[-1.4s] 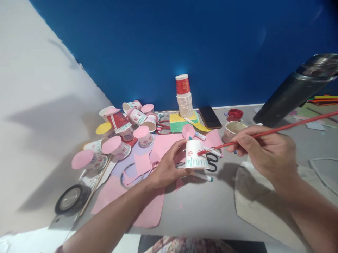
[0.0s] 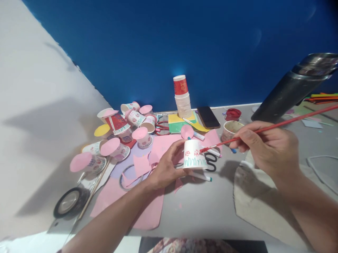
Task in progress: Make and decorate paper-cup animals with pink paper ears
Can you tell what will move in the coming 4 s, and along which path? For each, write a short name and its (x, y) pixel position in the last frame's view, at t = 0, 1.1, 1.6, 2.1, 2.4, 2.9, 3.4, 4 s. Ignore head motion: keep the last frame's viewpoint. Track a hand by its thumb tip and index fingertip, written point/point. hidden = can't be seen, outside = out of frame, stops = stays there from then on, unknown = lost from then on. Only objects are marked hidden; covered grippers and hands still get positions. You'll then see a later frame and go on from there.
white paper cup with red flowers and green grass: (194, 154) (195, 155) (195, 156) (196, 157) (195, 156) (194, 154) (195, 156) (187, 152)
long red paintbrush: (271, 127) (271, 126) (270, 127) (271, 127) (271, 127) (234, 176) (226, 179) (256, 142)
left hand: (197, 174)/(190, 142) (197, 177)/(191, 143) (197, 179)/(191, 144) (198, 178)/(193, 144) (197, 177)/(191, 144) (198, 176)/(189, 142) (195, 175)/(191, 140) (184, 169)/(186, 140)
right hand: (236, 130)/(234, 139) (235, 129)/(233, 140) (235, 129)/(232, 138) (233, 132)/(231, 140) (237, 129)/(235, 138) (204, 175)/(201, 137) (201, 172)/(195, 143) (237, 141)/(223, 146)

